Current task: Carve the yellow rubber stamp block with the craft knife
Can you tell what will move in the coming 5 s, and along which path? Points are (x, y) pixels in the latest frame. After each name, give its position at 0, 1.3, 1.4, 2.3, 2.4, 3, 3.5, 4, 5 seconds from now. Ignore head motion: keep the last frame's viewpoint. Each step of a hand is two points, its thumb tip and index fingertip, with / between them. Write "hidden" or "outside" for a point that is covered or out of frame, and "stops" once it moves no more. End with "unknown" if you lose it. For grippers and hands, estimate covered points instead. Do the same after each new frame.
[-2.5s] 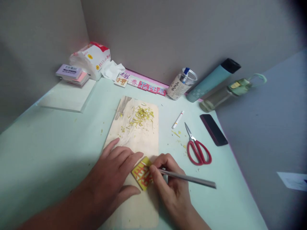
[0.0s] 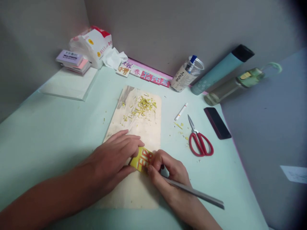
silver craft knife: (186, 188) (187, 184) (186, 186) (185, 194) (185, 194) (187, 185) (165, 223) (190, 197) (198, 189)
left hand: (134, 162)/(137, 160) (136, 160)/(137, 160) (136, 160)/(137, 159) (136, 160)/(139, 158) (136, 160)/(138, 159) (137, 159)/(136, 158) (137, 161)/(137, 159) (138, 162)/(139, 156) (137, 169)/(132, 173)
right hand: (150, 166)/(160, 177) (154, 163)/(164, 175) (152, 163)/(162, 175) (150, 167)/(158, 178) (150, 169)/(159, 178) (153, 166)/(165, 177) (147, 180)/(144, 195) (159, 164)/(165, 181) (161, 165)/(172, 178)

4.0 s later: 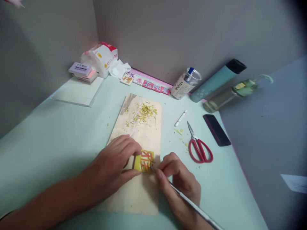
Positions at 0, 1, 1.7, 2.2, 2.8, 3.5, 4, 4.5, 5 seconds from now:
yellow rubber stamp block: (144, 162) (145, 162) (144, 161) (142, 157) (143, 158) (149, 166) (143, 156) (137, 159) (133, 159)
silver craft knife: (187, 200) (195, 192) (174, 206) (164, 224) (157, 203) (159, 195) (197, 190) (185, 188) (179, 193)
left hand: (139, 166)/(140, 160) (138, 172)/(133, 176) (137, 166)/(143, 153) (135, 162)/(136, 152) (136, 163)/(135, 155) (138, 173)/(139, 162) (138, 164)/(141, 153) (136, 169)/(142, 148) (132, 164)/(139, 151)
right hand: (159, 168)/(164, 185) (160, 169)/(171, 182) (153, 174)/(155, 191) (148, 183)/(145, 191) (150, 186)/(146, 193) (159, 182)/(151, 191) (167, 160)/(172, 171) (155, 164)/(158, 170) (153, 164)/(157, 177)

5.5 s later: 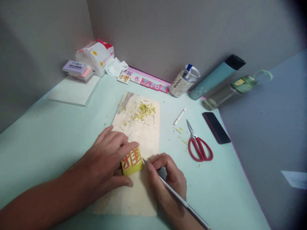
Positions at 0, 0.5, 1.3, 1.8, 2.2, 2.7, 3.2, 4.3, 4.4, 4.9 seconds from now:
silver craft knife: (176, 195) (175, 195) (174, 194) (173, 195) (169, 197) (175, 192) (172, 194) (173, 193) (174, 188) (162, 199)
left hand: (128, 179)/(138, 149) (126, 176)/(138, 153) (128, 177)/(136, 154) (129, 175)/(136, 155) (130, 174)/(136, 155) (129, 174)/(137, 155) (128, 173)/(136, 155) (128, 173)/(136, 156) (127, 174)/(135, 156) (132, 168)/(138, 154)
right hand: (151, 164)/(153, 176) (149, 163)/(151, 174) (148, 162)/(150, 173) (147, 163)/(150, 175) (146, 165)/(149, 178) (150, 162)/(153, 175) (148, 163)/(149, 175) (146, 163)/(150, 176) (146, 161)/(151, 174) (146, 163)/(145, 175)

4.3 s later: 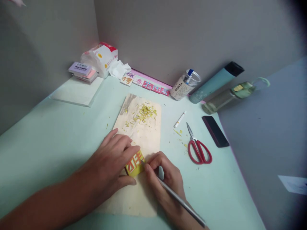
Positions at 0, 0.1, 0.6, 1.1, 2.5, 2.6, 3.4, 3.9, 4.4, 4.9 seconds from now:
yellow rubber stamp block: (135, 164) (135, 164) (135, 164) (138, 165) (142, 172) (142, 170) (152, 179) (150, 177) (149, 176) (147, 176)
silver craft knife: (174, 194) (175, 189) (164, 200) (177, 180) (145, 186) (149, 178) (188, 197) (182, 193) (169, 187) (183, 195)
left hand: (129, 174)/(137, 157) (128, 175)/(137, 157) (134, 169)/(140, 155) (134, 171)/(146, 156) (142, 182)/(157, 164) (143, 182)/(156, 162) (144, 191)/(152, 162) (140, 183)/(155, 165) (144, 186)/(159, 171) (137, 178)/(152, 163)
right hand: (148, 164)/(152, 177) (148, 162)/(153, 175) (148, 164)/(147, 176) (156, 158)/(151, 158) (149, 166)/(140, 165) (150, 161)/(147, 160) (167, 185)/(168, 177) (162, 181)/(166, 176) (161, 179)/(164, 176) (160, 185)/(166, 178)

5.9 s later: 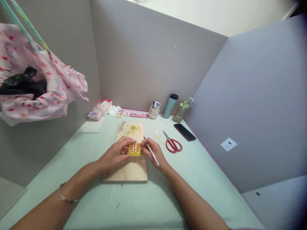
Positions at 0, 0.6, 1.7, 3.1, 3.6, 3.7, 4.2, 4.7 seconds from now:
yellow rubber stamp block: (135, 149) (134, 156) (134, 158) stops
left hand: (131, 154)/(137, 144) (132, 162)/(139, 147) (133, 162)/(133, 155) stops
right hand: (141, 149)/(142, 147) (141, 149)/(141, 147) (141, 151)/(143, 154) stops

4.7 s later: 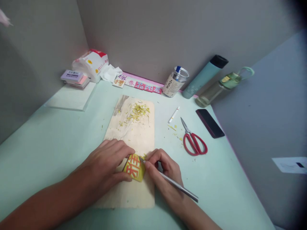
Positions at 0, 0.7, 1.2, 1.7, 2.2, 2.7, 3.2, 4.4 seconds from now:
silver craft knife: (169, 180) (170, 180) (170, 179) (155, 198) (176, 181) (167, 197) (170, 190) (171, 188)
right hand: (147, 161)/(151, 170) (145, 164)/(151, 171) (148, 163)/(153, 171) (143, 169)/(141, 181) (153, 162)/(157, 170) (147, 169)/(148, 179) (148, 165)/(151, 175) (148, 166)/(152, 174)

